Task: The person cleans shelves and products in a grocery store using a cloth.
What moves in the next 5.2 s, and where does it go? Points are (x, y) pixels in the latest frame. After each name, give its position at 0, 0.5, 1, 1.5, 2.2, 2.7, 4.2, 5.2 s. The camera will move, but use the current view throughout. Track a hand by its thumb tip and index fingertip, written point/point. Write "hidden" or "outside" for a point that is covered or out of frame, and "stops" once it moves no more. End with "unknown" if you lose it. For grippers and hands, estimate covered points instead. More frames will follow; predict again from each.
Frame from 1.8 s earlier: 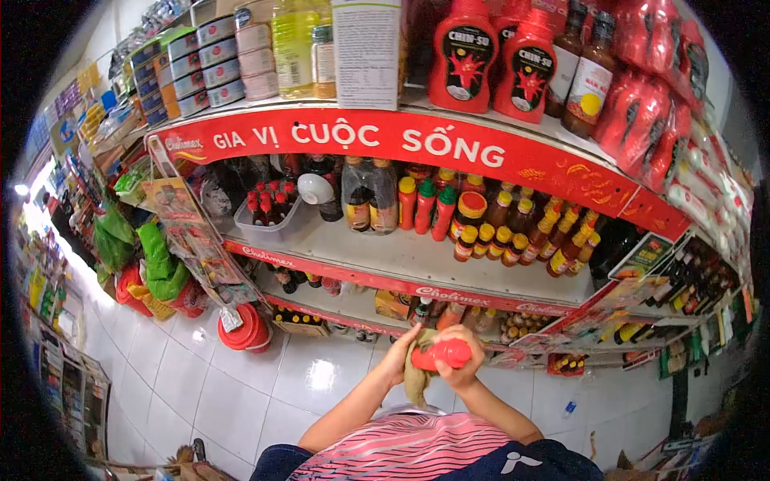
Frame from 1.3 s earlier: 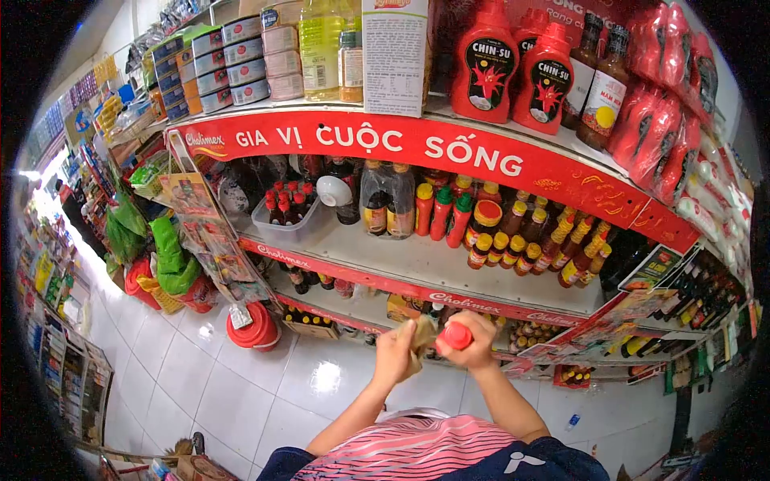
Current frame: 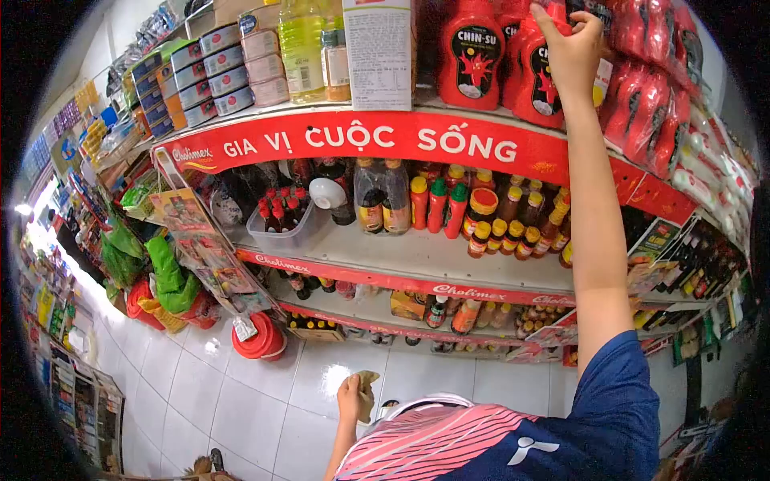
olive-green cloth: (365, 392) (373, 370) (388, 373) (386, 373) (407, 355) (525, 342) (488, 335) (476, 305)
red Chin-su chili sauce bottle: (544, 70) (542, 61) (541, 65) (590, 79) (580, 85) stops
red Chin-su chili sauce bottle: (470, 58) (470, 58) (470, 58) (470, 58) (470, 58) (470, 58) (464, 358) (457, 327)
left hand: (355, 376)/(366, 377) (369, 353)/(376, 356) (381, 358)/(387, 360) (379, 358)/(385, 358) (396, 343)/(404, 333) (494, 245)/(490, 219) (476, 371)/(464, 312) (460, 304)/(456, 274)
right hand: (542, 6)/(576, 20) (516, 66)/(564, 27) (512, 76)/(564, 29) (564, 93)/(622, 66) (545, 200)/(559, 177) (521, 340)/(537, 317) (466, 316)/(473, 310) (468, 304)/(475, 271)

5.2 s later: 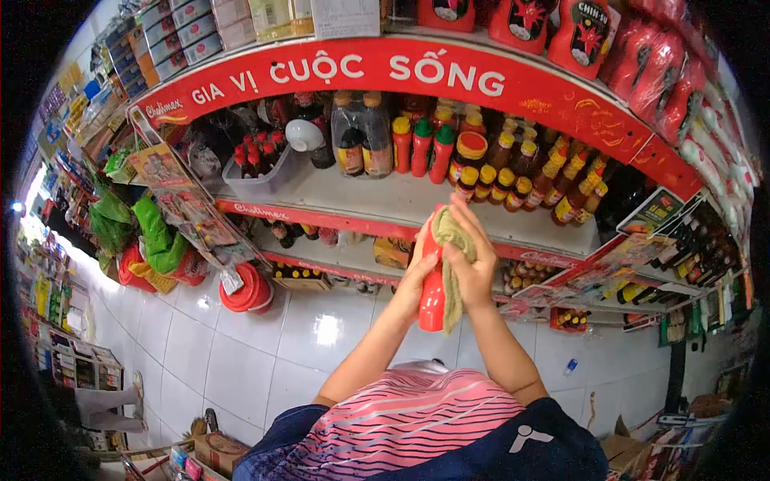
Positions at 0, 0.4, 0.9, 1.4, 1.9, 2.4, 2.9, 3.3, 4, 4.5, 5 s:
olive-green cloth: (452, 255) (461, 280) (451, 304) (433, 280) (422, 279) (449, 301) (451, 272) (447, 299) (522, 316) (528, 309) (548, 233)
red Chin-su chili sauce bottle: (433, 279) (437, 254) (417, 264) (398, 252) (375, 276) (400, 289) (397, 275) (417, 285) outside outside (457, 3)
left hand: (434, 252)/(434, 220) (442, 256)/(441, 210) (412, 280)/(407, 218) (397, 226)/(373, 211) (375, 246)/(344, 234) (418, 300)/(431, 271) (387, 271)/(366, 250) (442, 283)/(408, 260) outside outside (468, 245)/(470, 214)
right hand: (443, 253)/(452, 215) (455, 271)/(466, 234) (437, 257)/(412, 253) (410, 283)/(428, 252) (407, 252)/(398, 239) (444, 257)/(393, 278) (442, 275)/(431, 266) (452, 287)/(444, 277) (517, 326)/(522, 306) (523, 315)/(525, 295) (542, 234)/(542, 218)

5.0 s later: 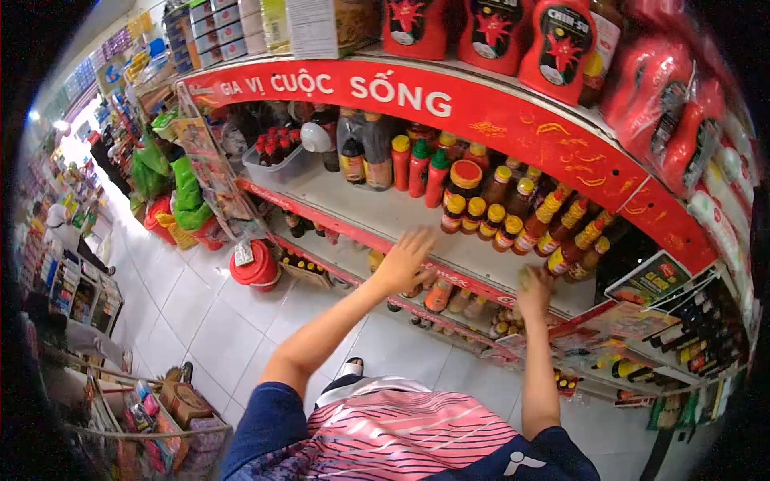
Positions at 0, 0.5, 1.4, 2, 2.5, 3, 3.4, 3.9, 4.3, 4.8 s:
olive-green cloth: (528, 280) (530, 295) (441, 251) (348, 203) (356, 203) (365, 211) (315, 188) (331, 198) (387, 209) (375, 206)
left hand: (431, 271)/(438, 240) (420, 273)/(419, 233) (410, 266)/(412, 231) (341, 210)/(339, 199) (358, 209)/(353, 194) (369, 217)/(368, 199) (317, 191)/(315, 177) (336, 195)/(333, 186) (389, 205)/(394, 198) (336, 214)/(334, 192)
right hand: (521, 280)/(526, 263) (530, 276)/(536, 266) (437, 253)/(443, 240) (428, 235)/(430, 233) (424, 235)/(425, 232) (424, 235)/(428, 231) (426, 234)/(428, 231) (423, 236)/(426, 232) (413, 233)/(422, 223) (359, 198)/(370, 189)

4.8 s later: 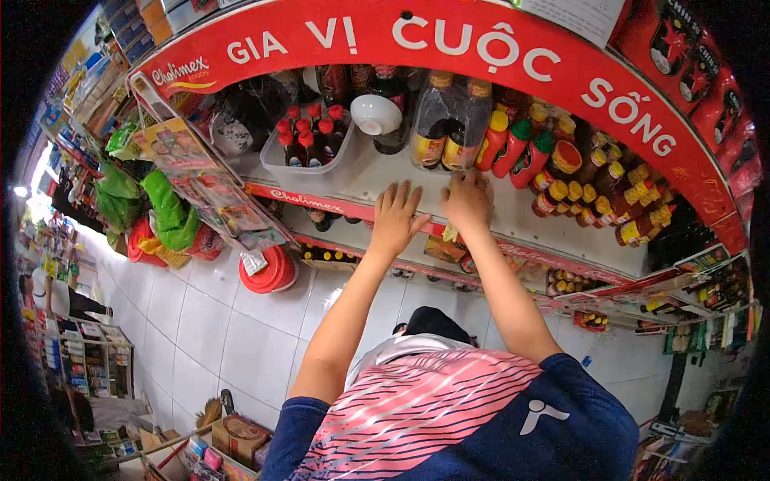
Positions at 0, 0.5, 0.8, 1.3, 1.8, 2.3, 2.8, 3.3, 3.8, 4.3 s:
olive-green cloth: (472, 198) (463, 221) (505, 225) (572, 264) (562, 277) (518, 288) (446, 396) outside outside outside
left hand: (428, 216)/(419, 188) (429, 216)/(419, 188) (427, 216)/(420, 189) (426, 220)/(421, 192) (423, 219)/(417, 190) (425, 221)/(416, 193) (457, 410)/(437, 397) outside outside outside
right hand: (448, 190)/(460, 176) (459, 215)/(460, 195) (509, 219)/(511, 203) (579, 267)/(580, 250) (569, 272)/(583, 272) (524, 285)/(528, 272) (448, 394)/(438, 387) outside outside outside

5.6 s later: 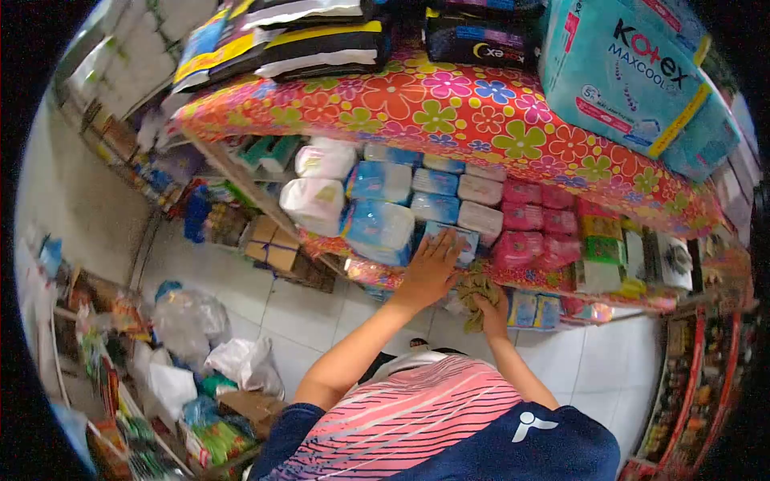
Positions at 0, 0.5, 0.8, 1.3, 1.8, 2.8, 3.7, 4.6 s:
olive-green cloth: (478, 298) (467, 298) (464, 253) (379, 270) (314, 338) (491, 370) (506, 364) (482, 388)
blue Diana sanitary pad pack: (451, 244) (449, 244) (427, 255) (374, 302) (361, 296) (454, 357) (464, 331) (473, 322)
left hand: (454, 270)/(462, 240) (458, 266)/(463, 223) (407, 229)/(431, 220) (373, 261)/(397, 267) (349, 249)/(387, 277) (427, 325)/(446, 280) (444, 320)/(475, 277) (463, 316)/(472, 258)
right hand: (476, 295)/(483, 280) (469, 294)/(486, 284) (449, 252)/(474, 230) (377, 280)/(382, 251) (329, 345)/(312, 329) (495, 366)/(508, 329) (497, 362)/(516, 348) (482, 377)/(498, 362)

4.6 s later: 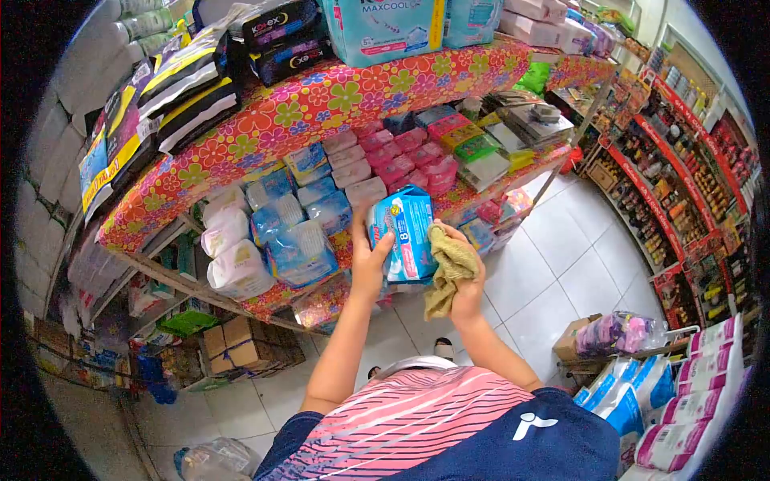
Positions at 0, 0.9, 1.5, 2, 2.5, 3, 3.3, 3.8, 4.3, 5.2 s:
olive-green cloth: (449, 269) (371, 300) (446, 276) (409, 274) (447, 267) (450, 264) (489, 288) (485, 302) (427, 282) (294, 401)
blue Diana sanitary pad pack: (403, 237) (381, 259) (440, 235) (400, 233) (372, 234) (411, 269) (371, 210) (354, 222) stops
left hand: (392, 235)/(370, 202) (337, 261)/(379, 238) (404, 232)/(447, 218) (370, 223)/(400, 221) (357, 234)/(362, 217) (424, 293)/(389, 228) (378, 235)/(377, 194) (375, 236)/(385, 211) (402, 280)/(381, 252) (294, 397)/(272, 403)
right hand: (442, 263)/(441, 242) (394, 308)/(369, 288) (457, 281)/(444, 255) (424, 278)/(408, 265) (452, 271)/(442, 255) (452, 276)/(444, 252) (494, 277)/(488, 273) (488, 289)/(484, 288) (438, 261)/(422, 256) (297, 285)/(276, 246)

